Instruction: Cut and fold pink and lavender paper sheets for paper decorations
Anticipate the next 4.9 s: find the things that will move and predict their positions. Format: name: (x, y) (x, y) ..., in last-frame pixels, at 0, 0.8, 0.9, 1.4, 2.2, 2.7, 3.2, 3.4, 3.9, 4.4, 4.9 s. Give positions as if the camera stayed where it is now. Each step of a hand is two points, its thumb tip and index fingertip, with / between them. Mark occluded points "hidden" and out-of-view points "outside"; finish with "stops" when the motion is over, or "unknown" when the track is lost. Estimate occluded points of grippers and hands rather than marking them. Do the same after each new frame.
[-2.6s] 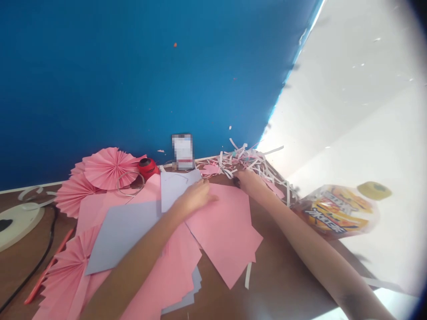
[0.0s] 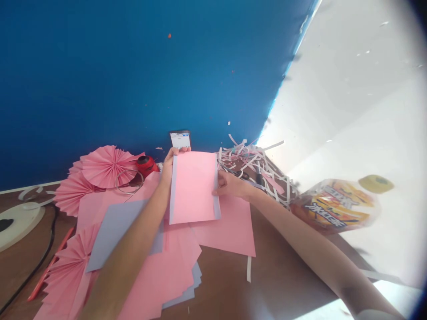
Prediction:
layered pink and lavender paper sheets: (195, 188) (202, 215) (201, 221) (205, 209) (208, 215) (205, 214) (208, 214) (212, 211) (205, 211) (209, 211) (212, 212)
left hand: (182, 154)/(179, 155) (207, 190)/(212, 186) (207, 193)/(213, 186) (208, 182)/(203, 187) (210, 188)/(206, 193) (203, 192)/(202, 192) (216, 182)/(213, 185) (214, 178)/(212, 183) (219, 180)/(216, 183) (214, 173)/(213, 185) (215, 175)/(216, 185)
right hand: (213, 195)/(209, 177) (213, 186)/(216, 194) (213, 181)/(214, 188) (217, 187)/(213, 182) (221, 190)/(212, 183) (223, 183)/(216, 175) (231, 171)/(228, 169) (241, 176)/(240, 171) (234, 178)/(234, 174) (251, 168)/(249, 162) (238, 176)/(239, 169)

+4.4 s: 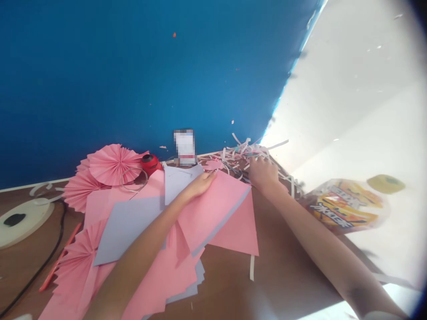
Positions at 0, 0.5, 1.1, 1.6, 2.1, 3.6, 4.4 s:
layered pink and lavender paper sheets: (212, 209) (215, 210) (214, 210) (205, 215) (202, 221) (201, 218) (202, 218)
black-handled scissors: (240, 173) (238, 173) (243, 163) (236, 163) (232, 168) (229, 176) (228, 176)
left hand: (218, 172)/(216, 184) (218, 173)/(219, 183) (217, 175)/(216, 183) (210, 178)/(212, 179) (209, 182)/(213, 180) stops
right hand: (254, 167)/(253, 161) (242, 175)/(242, 168) (246, 172)/(243, 161) (243, 167)/(235, 164) (245, 169)/(229, 169) (240, 174)/(227, 175) (239, 173)/(225, 174)

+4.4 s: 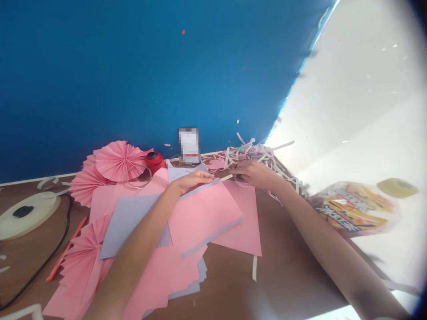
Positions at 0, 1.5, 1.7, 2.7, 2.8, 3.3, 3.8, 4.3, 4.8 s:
layered pink and lavender paper sheets: (205, 216) (219, 207) (211, 209) (203, 215) stops
left hand: (214, 182)/(219, 180) (212, 184)/(209, 188) (211, 180)/(206, 184) (210, 183)/(200, 188) (210, 184)/(201, 189) (210, 185)/(205, 192) (206, 186)/(198, 190) stops

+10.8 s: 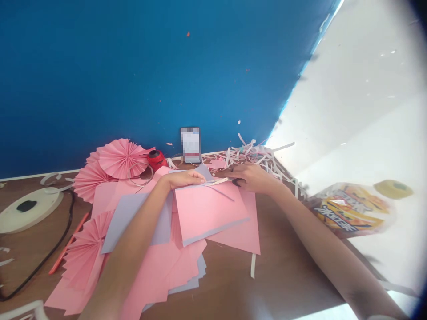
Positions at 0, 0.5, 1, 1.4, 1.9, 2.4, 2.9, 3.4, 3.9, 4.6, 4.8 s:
left hand: (206, 183)/(203, 189) (208, 183)/(205, 189) (207, 184)/(211, 186) (207, 184)/(214, 180) (206, 184)/(215, 179) (206, 185)/(215, 180) (206, 186)/(215, 181) (206, 185)/(203, 189) stops

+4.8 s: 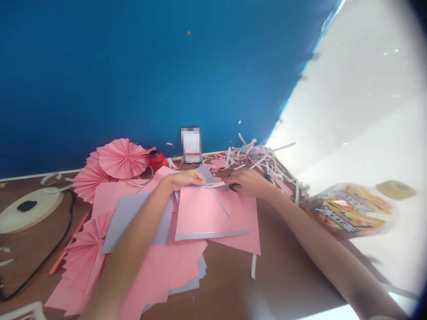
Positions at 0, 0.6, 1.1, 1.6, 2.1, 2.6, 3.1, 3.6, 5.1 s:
layered pink and lavender paper sheets: (211, 212) (211, 211) (212, 210) (212, 207) (210, 209) (211, 208) (213, 207) (220, 209) (219, 213)
black-handled scissors: (225, 183) (227, 182) (227, 182) (228, 179) (226, 182) (226, 182) (229, 178) (231, 174) (228, 182)
left hand: (206, 185)/(206, 188) (204, 184)/(207, 187) (205, 185)/(210, 185) (204, 182)/(210, 180) (205, 183)/(212, 180) (205, 181)/(213, 179) (201, 194)/(212, 183) (209, 188)/(209, 188) (219, 190)/(217, 189)
right hand: (237, 184)/(223, 182) (237, 183)/(226, 183) (238, 184)/(224, 181) (240, 180)/(226, 178) (238, 186)/(225, 183) (237, 184)/(224, 182) (241, 178)/(225, 177) (236, 177)/(227, 173) (235, 188)/(228, 185)

